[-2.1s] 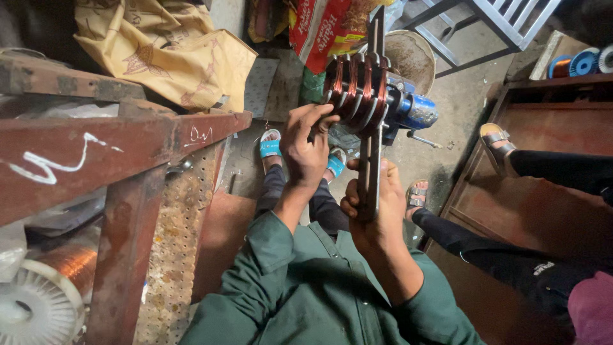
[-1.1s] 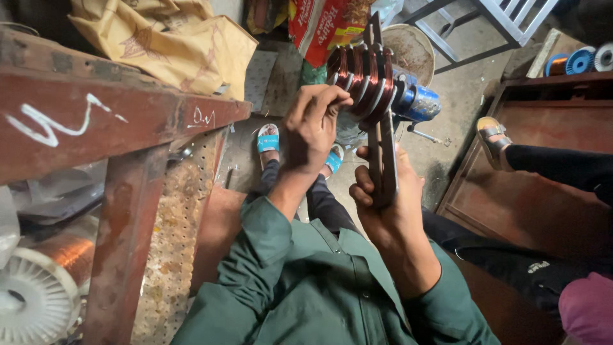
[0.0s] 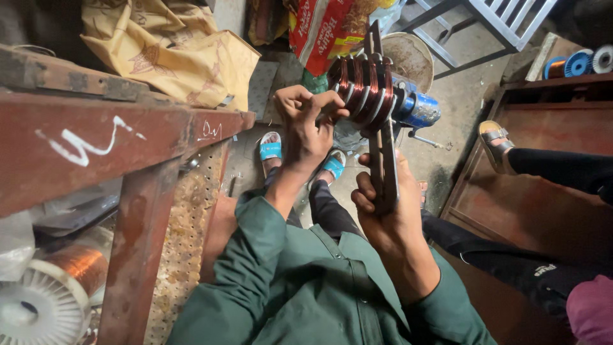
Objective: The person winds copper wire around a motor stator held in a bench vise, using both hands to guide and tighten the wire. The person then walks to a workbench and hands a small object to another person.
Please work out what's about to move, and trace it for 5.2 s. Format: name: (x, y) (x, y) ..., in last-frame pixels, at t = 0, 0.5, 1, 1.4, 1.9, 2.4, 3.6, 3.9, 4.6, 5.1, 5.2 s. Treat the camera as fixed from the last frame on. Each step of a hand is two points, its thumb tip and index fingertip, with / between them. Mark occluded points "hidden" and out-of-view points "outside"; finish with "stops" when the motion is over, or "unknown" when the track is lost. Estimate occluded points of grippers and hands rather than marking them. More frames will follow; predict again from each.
copper-wound coil former with slotted metal arm: (369, 91) (369, 89) (369, 91) (374, 88) (380, 83) (383, 84) (380, 84) (375, 91) (379, 79) stops
left hand: (343, 109)/(337, 98) (336, 111)/(343, 102) (335, 116)/(327, 107) (350, 104)/(340, 95) (358, 90)/(351, 81) (353, 94)/(344, 85) (340, 99)/(338, 94) (316, 110)/(315, 104) (326, 92)/(324, 88) (395, 126)/(392, 117) (391, 119)/(389, 113)
right hand: (397, 151)/(377, 148) (403, 148)/(384, 145) (405, 147)/(384, 148) (410, 133)/(390, 137) (419, 105)/(413, 104) (424, 107)/(413, 108) (419, 108)/(415, 116) (418, 136)/(396, 145) (390, 154)/(382, 160) (399, 139)/(394, 134) (400, 137)/(395, 133)

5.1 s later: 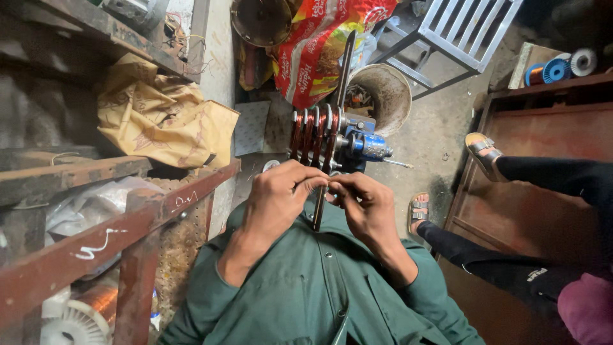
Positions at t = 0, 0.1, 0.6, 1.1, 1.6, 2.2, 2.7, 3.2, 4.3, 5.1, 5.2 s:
left hand: (323, 180)/(321, 172) (318, 175)/(317, 170) (314, 183)/(327, 164) (292, 154)/(296, 146) (295, 138)/(299, 128) (298, 137)/(301, 126) (303, 133)/(305, 119) (303, 135)/(304, 124) (308, 131)/(312, 127) (313, 137)/(308, 123) (313, 137)/(308, 123)
right hand: (336, 184)/(332, 180) (338, 183)/(334, 180) (330, 184)/(328, 171) (328, 160)/(332, 153) (329, 154)/(333, 149) (330, 154)/(333, 147) (331, 151)/(333, 141) (316, 149)/(319, 147) (307, 149)/(314, 150) (311, 158)/(319, 150) (311, 158)/(320, 146)

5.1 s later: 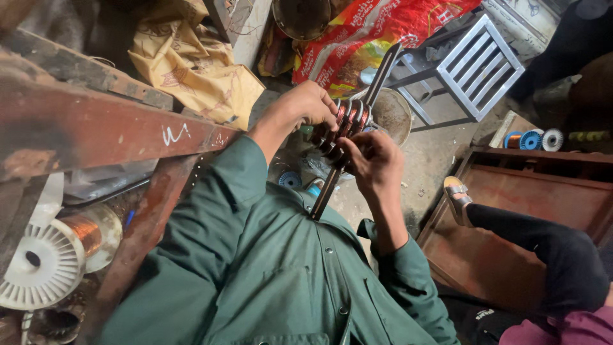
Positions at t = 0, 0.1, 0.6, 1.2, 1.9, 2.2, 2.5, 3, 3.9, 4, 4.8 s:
left hand: (335, 128)/(332, 115) (335, 129)/(332, 115) (335, 125)/(333, 117) (336, 106)/(329, 123) (311, 124)/(312, 129) (312, 123)/(313, 128) (311, 124)/(312, 130) (311, 124)/(313, 130) (312, 126)/(313, 128) (311, 125)/(314, 128) (321, 137)/(313, 130)
right hand: (340, 142)/(349, 136) (340, 142)/(352, 133) (339, 133)/(336, 128) (333, 132)/(341, 135) (331, 152)/(332, 154) (327, 145)/(333, 143) (329, 141)/(329, 146) (322, 153)/(331, 144) (316, 153)/(331, 148) (321, 145)/(330, 145) (330, 149)/(324, 150)

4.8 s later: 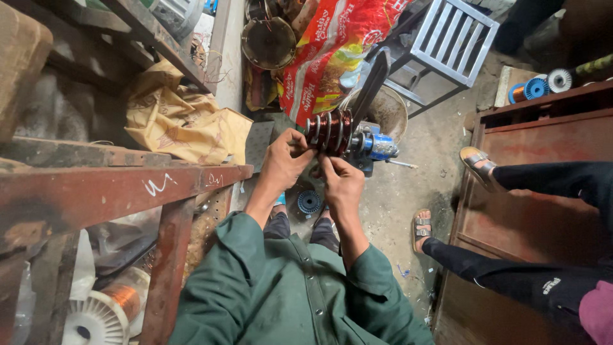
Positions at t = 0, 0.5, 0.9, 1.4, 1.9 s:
right hand: (323, 158)/(319, 161) (318, 153)/(321, 159) (317, 149)/(320, 149) (319, 150)/(322, 157) (319, 153)/(320, 163)

